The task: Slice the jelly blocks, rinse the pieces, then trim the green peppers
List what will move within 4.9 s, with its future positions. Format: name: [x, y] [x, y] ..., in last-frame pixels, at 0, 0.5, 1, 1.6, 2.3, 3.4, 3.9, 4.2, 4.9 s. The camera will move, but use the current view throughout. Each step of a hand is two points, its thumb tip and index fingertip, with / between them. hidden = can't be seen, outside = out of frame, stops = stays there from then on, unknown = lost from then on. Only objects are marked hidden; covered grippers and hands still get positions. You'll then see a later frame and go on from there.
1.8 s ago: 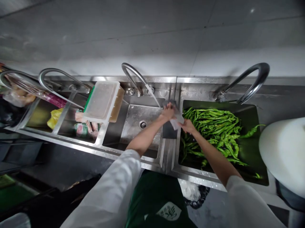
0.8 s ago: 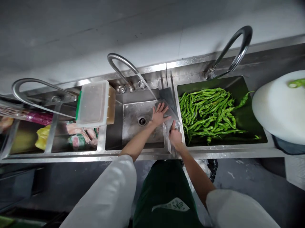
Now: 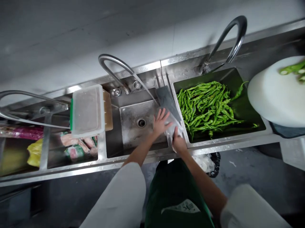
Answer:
steel cleaver with black handle: [170, 124] [167, 119] [169, 127] [166, 116] [172, 123] [172, 124] [180, 105] [199, 110] [174, 103]
left hand: [171, 120]/[169, 110] [170, 120]/[168, 110] [169, 119]/[168, 110] [166, 118]/[161, 108] [174, 122]/[168, 112] [175, 125]/[172, 114] [178, 134]/[181, 125] [166, 168]/[163, 160] [162, 173]/[164, 166]
right hand: [174, 137]/[177, 124] [172, 135]/[176, 124] [170, 135]/[175, 124] [173, 131]/[172, 118] [178, 136]/[178, 124] [176, 139]/[179, 127] [185, 121]/[184, 119] [203, 120]/[206, 126] [179, 112]/[184, 115]

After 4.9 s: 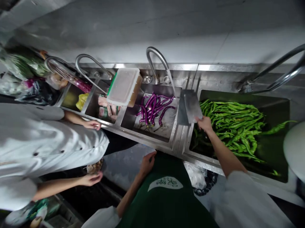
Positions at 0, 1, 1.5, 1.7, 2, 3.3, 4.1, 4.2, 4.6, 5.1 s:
steel cleaver with black handle: [193, 108] [191, 101] [191, 105] [192, 120] hidden [181, 119] [178, 124] [182, 115] [181, 115] [177, 121]
left hand: [154, 156]/[158, 154] [153, 158]/[157, 155] [153, 158]/[156, 156] [153, 159]/[156, 157] [154, 158]/[158, 156] [181, 124]/[183, 113] [180, 125]/[182, 115] [181, 122]/[183, 112] [180, 121]/[182, 111] [178, 120]/[178, 110]
right hand: [194, 118]/[197, 123] [193, 113]/[196, 118] [192, 114]/[195, 120] [193, 129]/[197, 135] unknown

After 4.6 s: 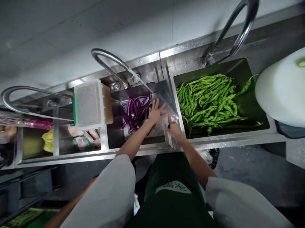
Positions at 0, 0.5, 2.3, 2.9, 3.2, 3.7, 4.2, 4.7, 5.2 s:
steel cleaver with black handle: [166, 110] [165, 117] [172, 111] [173, 101] [175, 100] [174, 96] [174, 102] [174, 109] [176, 111]
left hand: [167, 117]/[165, 106] [166, 116]/[161, 106] [189, 124]/[197, 117] [176, 110]/[176, 96] [177, 109]/[177, 94] [176, 107]/[177, 92] [176, 110]/[177, 96] [180, 116]/[180, 102] [181, 116]/[179, 103]
right hand: [169, 130]/[171, 116] [170, 130]/[169, 115] [181, 123]/[188, 126] [176, 113]/[182, 114] [178, 111]/[183, 112] [177, 109]/[182, 110] [178, 112]/[182, 114] [181, 118]/[186, 120] [183, 120]/[188, 121]

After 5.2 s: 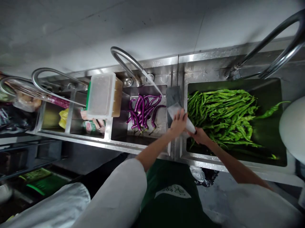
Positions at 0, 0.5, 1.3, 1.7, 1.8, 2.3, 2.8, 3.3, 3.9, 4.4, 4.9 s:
steel cleaver with black handle: [181, 120] [176, 95] [155, 93] [163, 92] [162, 90] [145, 93] [143, 116] [152, 120] [157, 143] [159, 148] [168, 126]
left hand: [186, 127]/[187, 113] [176, 107]/[181, 101] [141, 164]/[146, 161] [143, 164]/[149, 161] [143, 165]/[149, 162] [146, 156]/[151, 154] [152, 128]/[150, 114] [104, 111]/[105, 102] [113, 132]/[112, 138] [125, 142]/[118, 144] [107, 116]/[117, 111]
right hand: [186, 132]/[191, 134] [177, 109]/[183, 111] [157, 105]/[162, 105] [175, 108]/[172, 98] [174, 105]/[171, 96] [161, 106]/[157, 97] [167, 132]/[157, 123] [177, 138]/[169, 130] [192, 153]/[183, 144] [194, 157]/[184, 149] [183, 158]/[186, 161]

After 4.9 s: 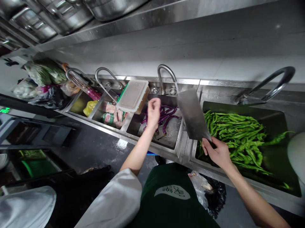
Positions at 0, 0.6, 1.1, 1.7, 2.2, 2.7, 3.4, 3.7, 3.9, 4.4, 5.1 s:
steel cleaver with black handle: [193, 115] [195, 118] [194, 118] [193, 118] [195, 119] [201, 131] [197, 120] [197, 119] [200, 106] [201, 107] [198, 105]
left hand: [158, 97]/[158, 98] [175, 103]/[164, 90] [181, 107]/[168, 91] [168, 107]/[182, 109] [172, 111]/[184, 116] [203, 136]/[203, 125] [204, 125]/[200, 112] [200, 124]/[199, 111] [199, 115]/[202, 101] [200, 116]/[202, 102] [197, 114]/[201, 100]
right hand: [202, 139]/[203, 145] [202, 142]/[206, 149] [202, 141]/[205, 148] [201, 140]/[204, 147] [203, 141]/[205, 147] [203, 145]/[207, 148] [200, 129]/[203, 132] [198, 126]/[202, 129] [199, 115]/[204, 119] [199, 117]/[205, 120] [199, 114]/[203, 118]

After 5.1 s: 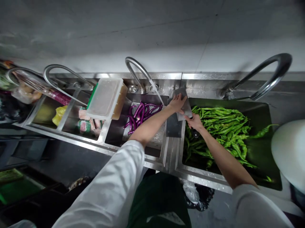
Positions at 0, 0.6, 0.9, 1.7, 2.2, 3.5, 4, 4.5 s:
steel cleaver with black handle: [183, 105] [184, 106] [171, 120] [179, 125] [196, 154] hidden hidden hidden
left hand: [182, 115]/[186, 98] [189, 100]/[190, 93] [173, 123]/[169, 111] [165, 99]/[166, 98] unknown
right hand: [183, 117]/[189, 120] [185, 117]/[187, 116] [177, 143]/[177, 132] [179, 145]/[187, 135] [191, 178]/[199, 171] unknown

